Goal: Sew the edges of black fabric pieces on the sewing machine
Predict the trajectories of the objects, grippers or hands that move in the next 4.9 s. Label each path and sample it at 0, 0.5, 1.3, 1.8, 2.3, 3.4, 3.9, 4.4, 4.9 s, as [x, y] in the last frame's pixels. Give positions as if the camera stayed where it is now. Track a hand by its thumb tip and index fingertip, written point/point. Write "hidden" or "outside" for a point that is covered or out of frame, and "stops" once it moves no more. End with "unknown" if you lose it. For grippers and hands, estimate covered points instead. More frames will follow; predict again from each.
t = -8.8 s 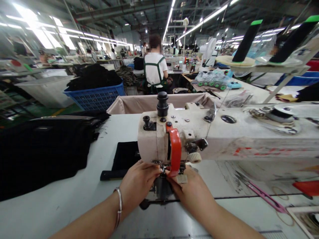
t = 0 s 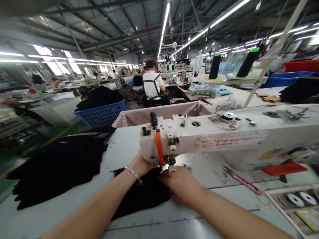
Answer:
black fabric piece with zipper: [141, 193] [140, 191] [141, 186] [141, 186] [136, 182] [135, 174] [138, 171] stops
right hand: [166, 180]/[163, 181] [169, 186]/[161, 182] [167, 184]/[160, 182] [167, 184]/[160, 183] [190, 182]/[176, 179] [167, 195]/[163, 195] [168, 192]/[164, 195] [169, 195]/[166, 199] [174, 189]/[168, 193]

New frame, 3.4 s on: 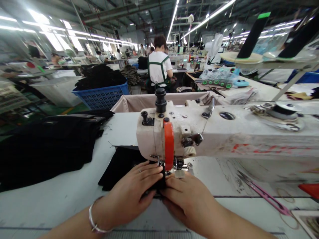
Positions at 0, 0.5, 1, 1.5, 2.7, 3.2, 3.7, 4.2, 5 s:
black fabric piece with zipper: [131, 169] [134, 166] [132, 166] [132, 166] [130, 159] [129, 147] [124, 155] [133, 209] [142, 211]
left hand: [150, 188]/[163, 176] [132, 184]/[146, 177] [161, 192]/[166, 188] [158, 192]/[165, 194] [159, 181]/[165, 184] unknown
right hand: [166, 198]/[161, 196] [167, 195]/[163, 196] [169, 198]/[165, 202] [176, 193]/[168, 196] [174, 190]/[164, 185] [173, 186]/[164, 178] [173, 185]/[165, 179] [171, 193]/[158, 180] [172, 191]/[166, 187]

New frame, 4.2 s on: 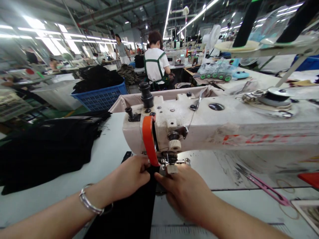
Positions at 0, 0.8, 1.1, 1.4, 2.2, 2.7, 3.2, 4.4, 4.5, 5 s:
black fabric piece with zipper: [131, 206] [140, 207] [137, 192] [137, 200] [138, 203] [137, 203] [138, 189] [133, 148] [132, 147] [130, 145]
left hand: [145, 173]/[155, 175] [155, 185]/[163, 178] [142, 238]/[153, 204] outside outside outside outside/[160, 237] [155, 166]/[160, 170] [153, 162]/[158, 166] [153, 161]/[158, 164]
right hand: [169, 189]/[156, 177] [170, 186]/[164, 183] [169, 221]/[161, 210] outside outside outside [168, 231]/[163, 235] [169, 180]/[162, 173] [169, 178]/[162, 172] [168, 177]/[163, 174]

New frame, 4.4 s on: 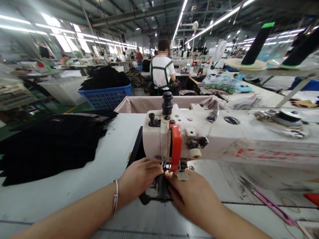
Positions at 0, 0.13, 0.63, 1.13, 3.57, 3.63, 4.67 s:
black fabric piece with zipper: [139, 150] [138, 149] [136, 147] hidden [130, 182] [129, 186] [132, 173]
left hand: [160, 171]/[164, 176] [158, 167]/[162, 171] [158, 165]/[162, 168] unknown
right hand: [173, 186]/[165, 178] [173, 185]/[165, 178] [172, 183]/[166, 180] [170, 186]/[164, 179] [176, 200]/[164, 201] [177, 200]/[165, 201] [179, 193]/[165, 182]

